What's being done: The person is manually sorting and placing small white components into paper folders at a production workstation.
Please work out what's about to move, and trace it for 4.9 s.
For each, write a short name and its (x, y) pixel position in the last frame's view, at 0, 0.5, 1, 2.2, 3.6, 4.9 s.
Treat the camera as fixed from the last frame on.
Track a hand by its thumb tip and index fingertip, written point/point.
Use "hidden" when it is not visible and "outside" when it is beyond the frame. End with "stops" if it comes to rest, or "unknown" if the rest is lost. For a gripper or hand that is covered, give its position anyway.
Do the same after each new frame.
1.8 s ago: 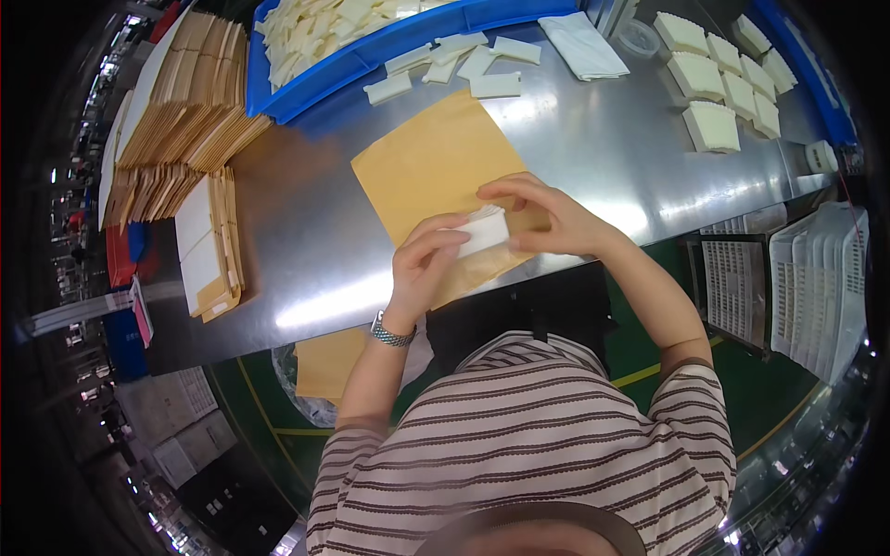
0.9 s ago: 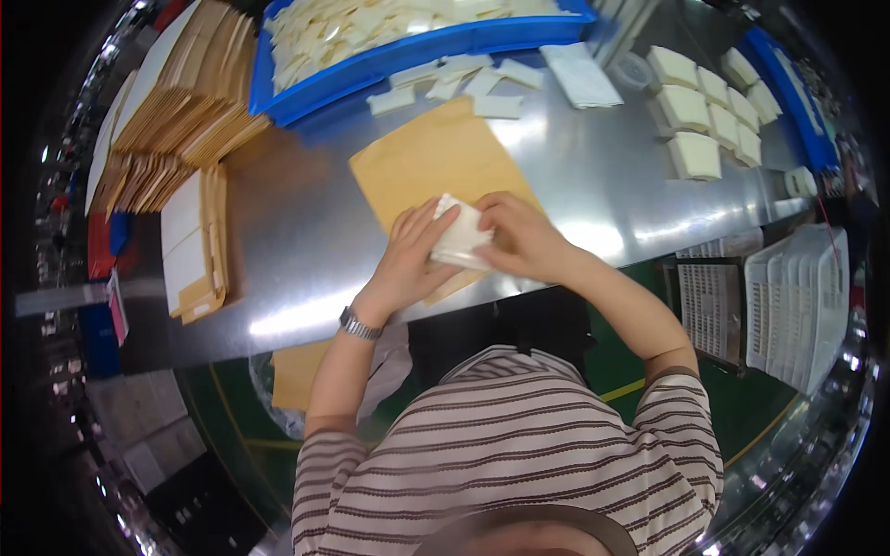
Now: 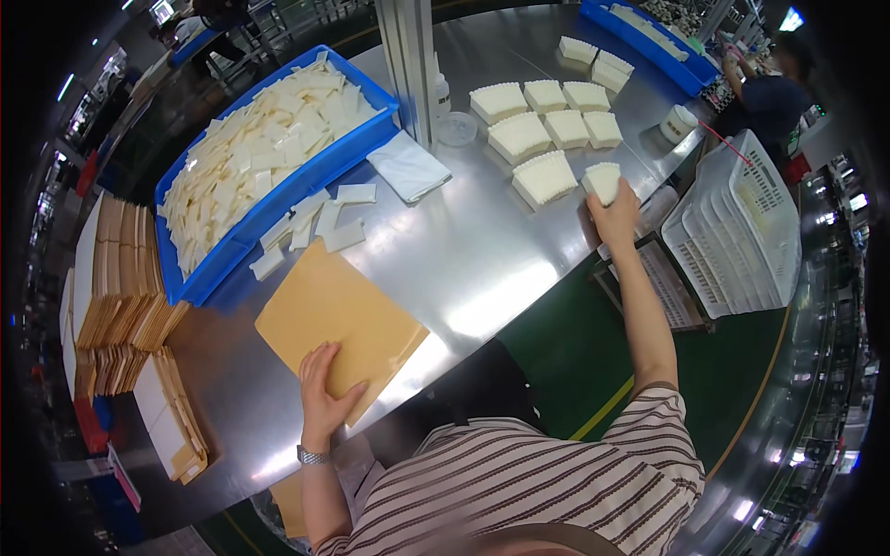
stack of white plastic pieces: (602, 182) (590, 163) (579, 162) stops
empty yellow backing sheet: (341, 327) (345, 327) (323, 362) (277, 515) (277, 515) hidden
yellow sheet of white labels: (165, 416) (165, 416) (165, 416) (166, 427) (358, 362) (347, 333)
left hand: (360, 386)/(335, 347) (370, 394)/(351, 363) (352, 427)/(343, 411) (202, 452)/(199, 458) (356, 374)/(337, 338) (216, 211)/(196, 231)
right hand: (592, 192)/(624, 176) (577, 181)/(606, 159) (633, 193)/(633, 190) (464, 229)/(464, 227) (423, 242)/(422, 223) (270, 141)/(304, 127)

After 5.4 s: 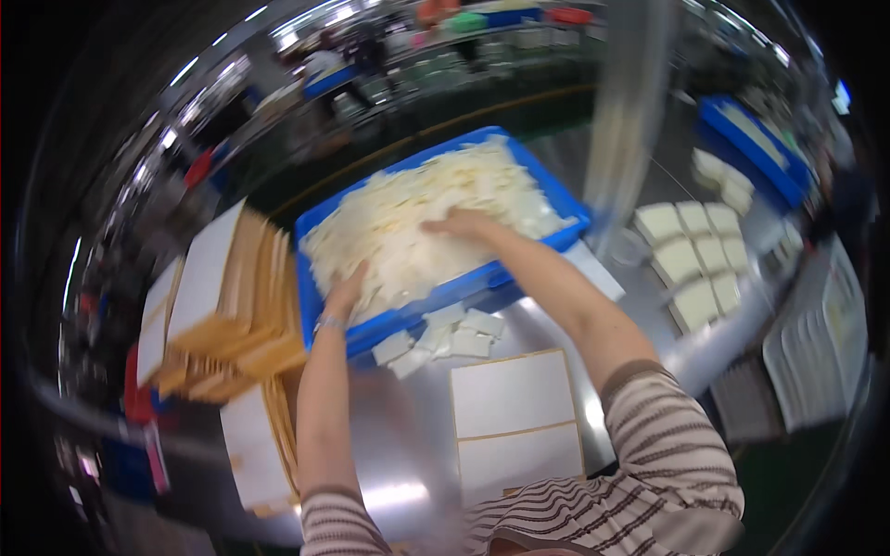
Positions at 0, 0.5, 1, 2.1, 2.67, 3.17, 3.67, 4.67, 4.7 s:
handful of white plastic pieces: (406, 260) (408, 253) (401, 259) (449, 342) (460, 353) (460, 353) (460, 353) hidden hidden
handful of white plastic pieces: hidden hidden hidden (414, 260) (414, 260) (407, 254) (405, 265) (425, 370) (425, 370)
left hand: (363, 262)/(335, 274) (376, 245)/(380, 255) (369, 251)/(368, 253) (428, 339)/(416, 332) (386, 274)/(366, 280) (413, 250)/(392, 258) (397, 273)/(392, 261) (430, 387)/(402, 362) (442, 402)/(415, 373)
right hand: (420, 229)/(451, 218) (414, 227)/(427, 211) (408, 232)/(417, 236) (455, 329)/(463, 324) (441, 238)/(464, 222) (396, 246)/(427, 233) (393, 261)/(416, 254) (508, 345)/(512, 323) (517, 356)/(520, 333)

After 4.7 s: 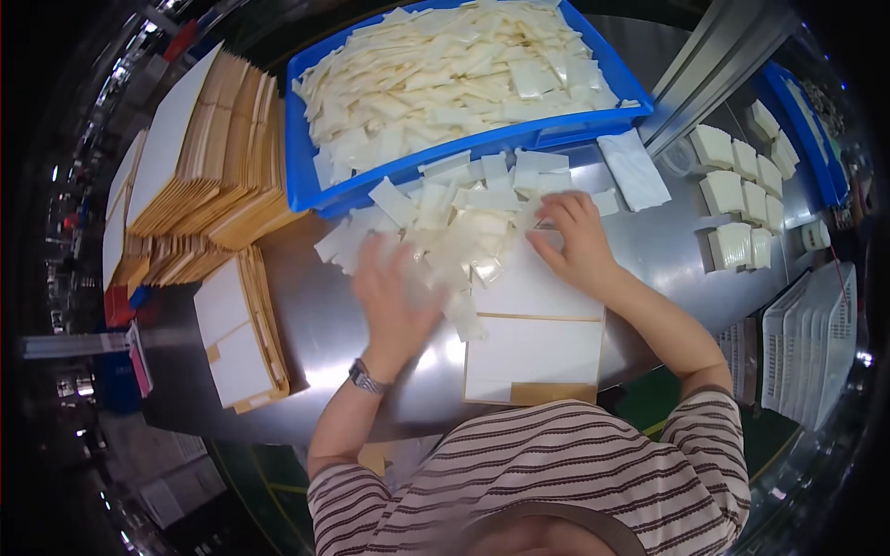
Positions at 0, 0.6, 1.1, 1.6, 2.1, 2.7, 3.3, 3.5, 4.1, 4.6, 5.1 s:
yellow sheet of white labels: (535, 317) (545, 366) (549, 357) (543, 358) (524, 356) stops
white rectangular label: hidden hidden hidden (572, 325) (565, 314) (571, 330) (565, 331) (541, 370) (521, 392) stops
flat white plastic piece: hidden hidden hidden hidden hidden (407, 269) (523, 406) stops
left hand: (441, 287)/(411, 250) (443, 296)/(432, 276) (513, 354)/(517, 327) (517, 341)/(491, 284) (520, 339)/(515, 300) (415, 252)/(397, 243) (521, 394)/(520, 377) (515, 404)/(511, 373) (517, 402)/(507, 368) (512, 404)/(504, 368) (505, 405)/(504, 364)
right hand: (534, 239)/(541, 212) (538, 331)/(536, 302) (493, 234)/(498, 223) (610, 327)/(591, 314) (580, 303)/(577, 296) (587, 340)/(582, 328) (574, 346)/(574, 337) (557, 380)/(552, 364) (539, 397)/(533, 391) (537, 395)/(531, 389) (539, 395)/(530, 375)

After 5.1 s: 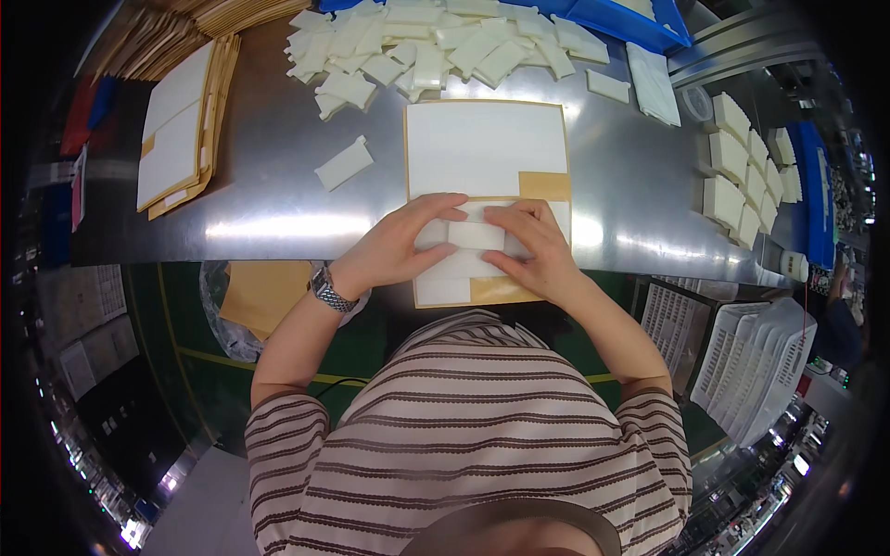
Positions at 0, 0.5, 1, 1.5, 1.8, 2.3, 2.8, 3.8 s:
flat white plastic piece: (343, 164) (343, 164) (343, 164) (343, 164) (343, 164) (343, 164) (357, 159) (477, 227)
white rectangular label: hidden hidden (540, 157) (540, 157) (540, 157) (594, 116) (560, 183) (518, 199)
left hand: (450, 251)/(464, 197) (441, 245)/(462, 196) (445, 239)/(469, 219) (450, 242)/(471, 226) (459, 243)/(476, 227) (462, 238)/(480, 223) (356, 180)/(356, 134) (458, 242)/(464, 207)
right hand: (491, 255)/(489, 221) (499, 249)/(500, 217) (487, 244)/(495, 227) (483, 239)/(495, 224) (497, 231)/(497, 220) (601, 110)/(602, 96) (558, 187)/(563, 163) (513, 221)/(520, 198)

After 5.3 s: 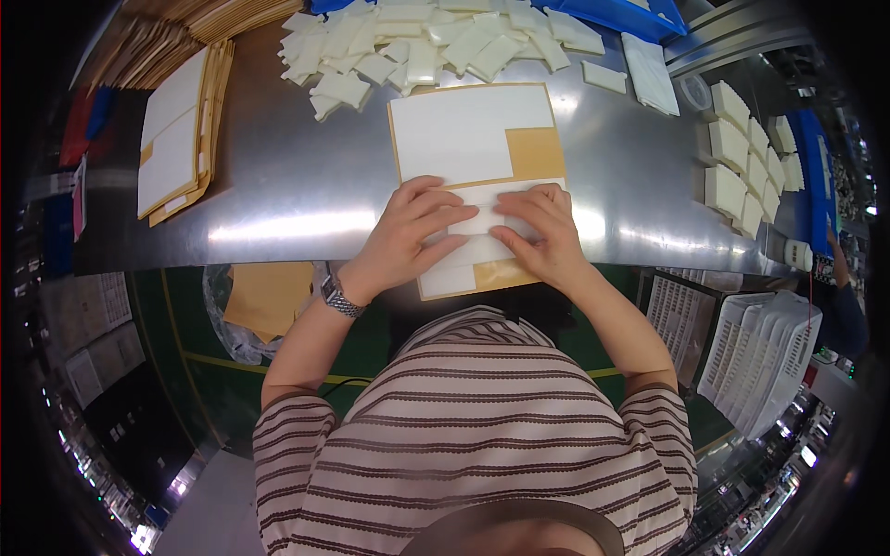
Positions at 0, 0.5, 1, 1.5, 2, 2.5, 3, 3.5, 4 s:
flat white plastic piece: hidden hidden hidden (407, 58) (477, 216) stops
white rectangular label: (528, 118) (528, 118) (589, 71) (568, 173) (556, 173) (552, 172) (500, 219) (476, 220) (475, 218)
left hand: (454, 240)/(470, 215) (458, 235)/(478, 214) (462, 213)/(471, 183) (400, 77)/(389, 72) (456, 218)/(462, 207) (460, 241)/(465, 220) (462, 240)/(462, 208) (460, 239)/(458, 196) (463, 238)/(461, 213)
right hand: (498, 234)/(500, 207) (550, 98)/(555, 70) (604, 66)/(599, 56) (556, 182)/(573, 146) (546, 177)/(559, 152) (528, 193)/(554, 180) (510, 234)/(515, 213) (486, 239)/(498, 224) (482, 241)/(490, 210)

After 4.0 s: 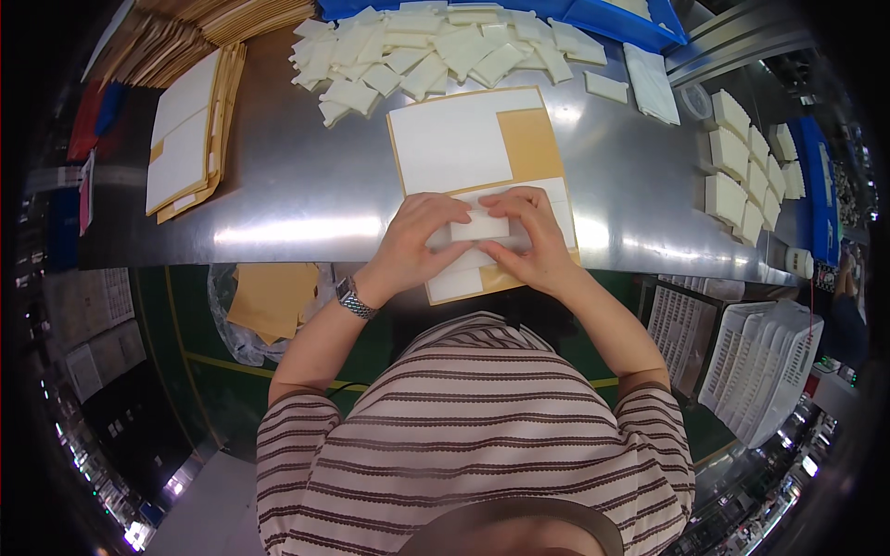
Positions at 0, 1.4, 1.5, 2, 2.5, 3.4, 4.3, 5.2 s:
white rectangular label: (517, 100) (640, 98) (626, 116) (569, 177) (561, 182) (511, 211) (502, 227) (543, 195)
flat white plastic piece: hidden hidden hidden (402, 114) (491, 215) (469, 217) (486, 216) (490, 220)
left hand: (467, 243)/(465, 219) (405, 158)/(419, 132) (354, 113)/(370, 91) (380, 121)/(385, 106) (482, 239)/(488, 224) (468, 237)/(466, 196) (465, 239)/(469, 225) (470, 239)/(468, 233)
right hand: (486, 247)/(494, 216) (658, 97)/(642, 90) (653, 115)/(637, 107) (565, 182)/(587, 146) (542, 194)/(567, 193) (523, 229)/(528, 212) (524, 230)/(522, 215) (548, 215)/(563, 211)

